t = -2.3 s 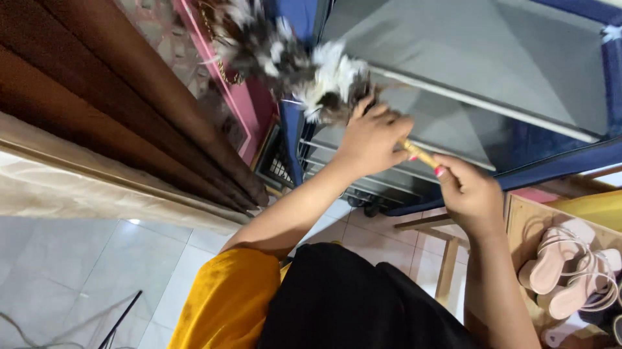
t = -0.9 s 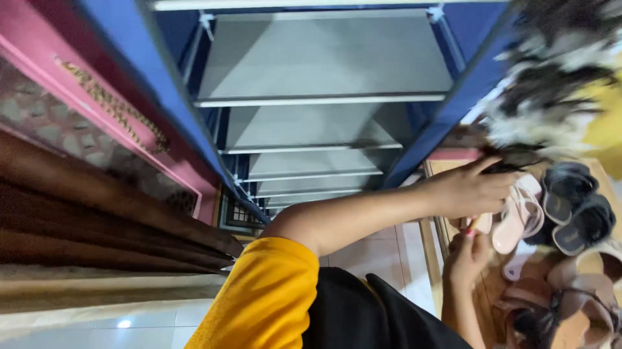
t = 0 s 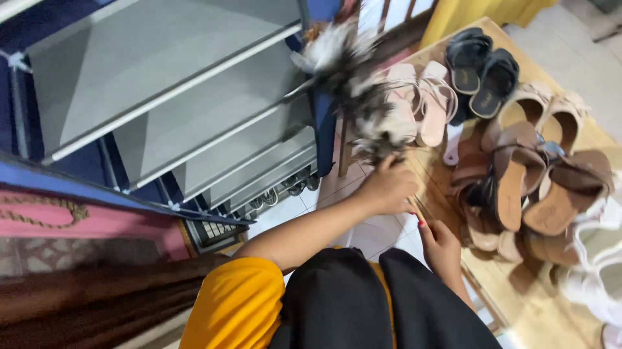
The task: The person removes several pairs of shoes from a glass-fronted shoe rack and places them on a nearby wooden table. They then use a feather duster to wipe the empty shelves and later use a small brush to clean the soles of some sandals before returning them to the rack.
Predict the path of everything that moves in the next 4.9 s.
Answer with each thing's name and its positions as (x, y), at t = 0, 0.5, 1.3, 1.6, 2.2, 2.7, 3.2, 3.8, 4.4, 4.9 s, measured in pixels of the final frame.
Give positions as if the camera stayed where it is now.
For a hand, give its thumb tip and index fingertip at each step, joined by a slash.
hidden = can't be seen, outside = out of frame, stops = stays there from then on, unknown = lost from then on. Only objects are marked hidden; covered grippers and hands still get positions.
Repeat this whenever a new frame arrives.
feather duster: (367, 111) (423, 148) outside outside outside outside hidden hidden hidden hidden
small pale blue shoe brush: (454, 132) (454, 132) (454, 132) (454, 132) (454, 132) (454, 132) (454, 132) (454, 132) (446, 135) (449, 143)
left hand: (415, 213)/(409, 195) (418, 273)/(424, 256) outside outside outside (545, 307)/(544, 301) (409, 185)/(416, 167) (399, 139)/(390, 131) (412, 124)/(383, 115) (408, 136)/(385, 126)
right hand: (427, 223)/(425, 226) (420, 282)/(417, 284) outside outside outside (560, 303)/(560, 291) (429, 171)/(431, 159) (424, 163)/(426, 157) (423, 160)/(427, 152) (429, 162)/(446, 149)

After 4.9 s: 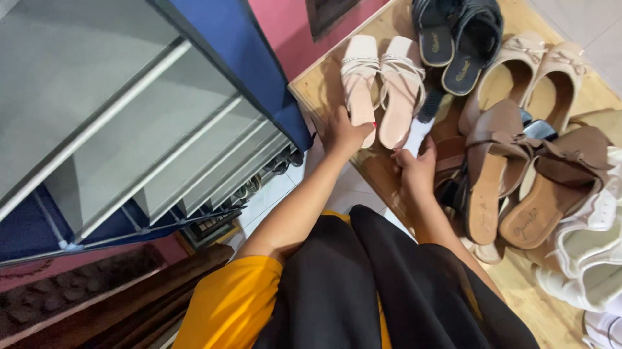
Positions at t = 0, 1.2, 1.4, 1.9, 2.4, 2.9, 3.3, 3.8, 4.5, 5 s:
pale pink strappy sandal: (361, 89) (248, 118) (256, 121) (282, 119) (310, 118) (322, 123) (304, 118) (311, 123) (291, 137) (223, 163)
small pale blue shoe brush: (421, 126) (288, 164) (292, 152) (319, 157) (343, 172) (355, 183) (353, 195) (360, 178) (334, 178) (280, 195)
left hand: (372, 126)/(349, 115) (237, 175)/(236, 145) (240, 174)/(244, 145) (231, 158)/(268, 137) (259, 155)/(295, 135) (276, 163)/(309, 139) (266, 168)/(291, 137) (274, 158)/(298, 144) (272, 176)/(283, 165) (201, 202)/(225, 188)
right hand: (397, 153)/(417, 134) (308, 190)/(300, 159) (310, 183)/(305, 151) (343, 187)/(335, 155) (370, 201)/(362, 170) (384, 214)/(375, 185) (388, 218)/(375, 188) (388, 209)/(379, 180) (357, 205)/(349, 179) (299, 223)/(283, 198)

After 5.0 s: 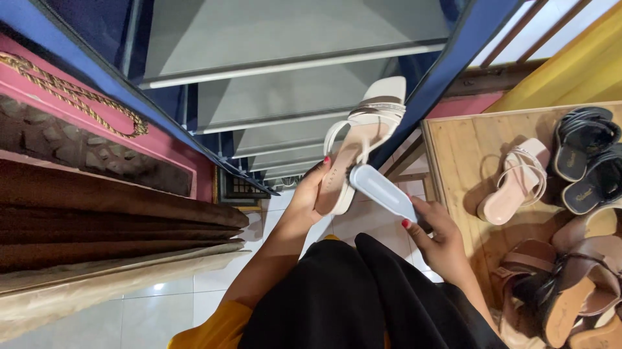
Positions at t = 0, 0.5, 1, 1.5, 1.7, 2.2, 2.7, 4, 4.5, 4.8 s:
pale pink strappy sandal: (362, 142) (362, 155) (359, 154) (354, 164) (354, 166) (349, 166) (347, 171) (330, 147) (322, 135) (308, 140)
small pale blue shoe brush: (389, 196) (369, 209) (382, 192) (410, 189) (403, 192) (416, 167) (400, 150) (390, 151) (393, 146) (361, 151)
left hand: (325, 159)/(346, 161) (321, 167)/(345, 173) (320, 167)/(343, 171) (312, 184)/(336, 187) (316, 193)/(336, 184) (319, 196)/(333, 174) (322, 199)/(327, 182) (305, 181)/(303, 170) (299, 172)/(300, 159) (304, 180)/(313, 158)
right hand: (405, 228)/(408, 199) (380, 240)/(377, 214) (397, 220)/(406, 198) (417, 217)/(432, 195) (416, 216)/(433, 194) (431, 203)/(450, 177) (429, 187)/(438, 160) (408, 181)/(412, 152) (405, 182)/(413, 152) (374, 183)/(382, 155)

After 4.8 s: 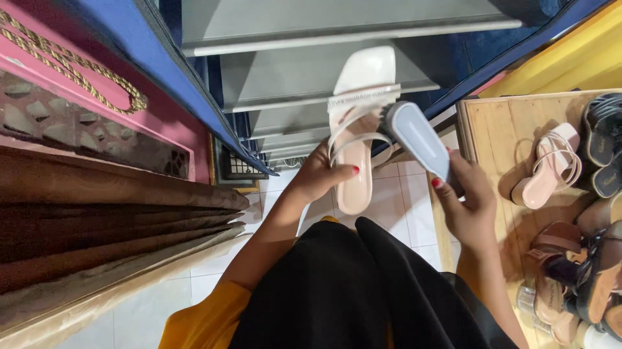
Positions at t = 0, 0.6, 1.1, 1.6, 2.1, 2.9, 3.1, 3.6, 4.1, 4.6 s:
pale pink strappy sandal: (360, 126) (364, 145) (362, 147) (363, 148) (364, 146) (352, 147) (335, 133) (297, 130) (294, 127) (281, 123)
small pale blue shoe brush: (424, 145) (415, 118) (412, 126) (403, 130) (410, 118) (390, 137) (379, 153) (399, 172) (377, 178) (375, 167)
left hand: (353, 171)/(359, 146) (354, 184)/(363, 141) (353, 183)/(353, 139) (354, 186)/(354, 137) (353, 185)/(352, 140) (342, 154)/(352, 136) (341, 156)/(336, 135) (302, 131)/(303, 130) (303, 130)/(300, 126) (302, 127)/(291, 121)
right hand: (435, 181)/(449, 152) (429, 163)/(437, 137) (426, 169)/(437, 139) (420, 170)/(428, 139) (425, 158)/(441, 131) (404, 178)/(410, 149) (402, 191)/(405, 162) (416, 202)/(425, 175) (398, 204)/(402, 174) (398, 199)/(402, 168)

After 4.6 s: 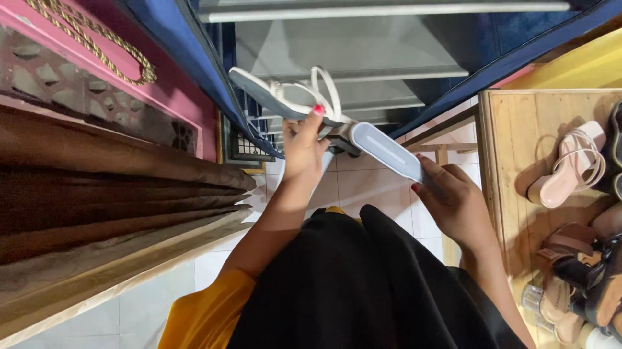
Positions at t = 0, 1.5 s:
pale pink strappy sandal: (296, 107) (323, 122)
small pale blue shoe brush: (392, 155) (374, 175)
left hand: (318, 111)/(307, 105) (307, 111)/(336, 117)
right hand: (415, 189)/(421, 157) (394, 188)/(394, 159)

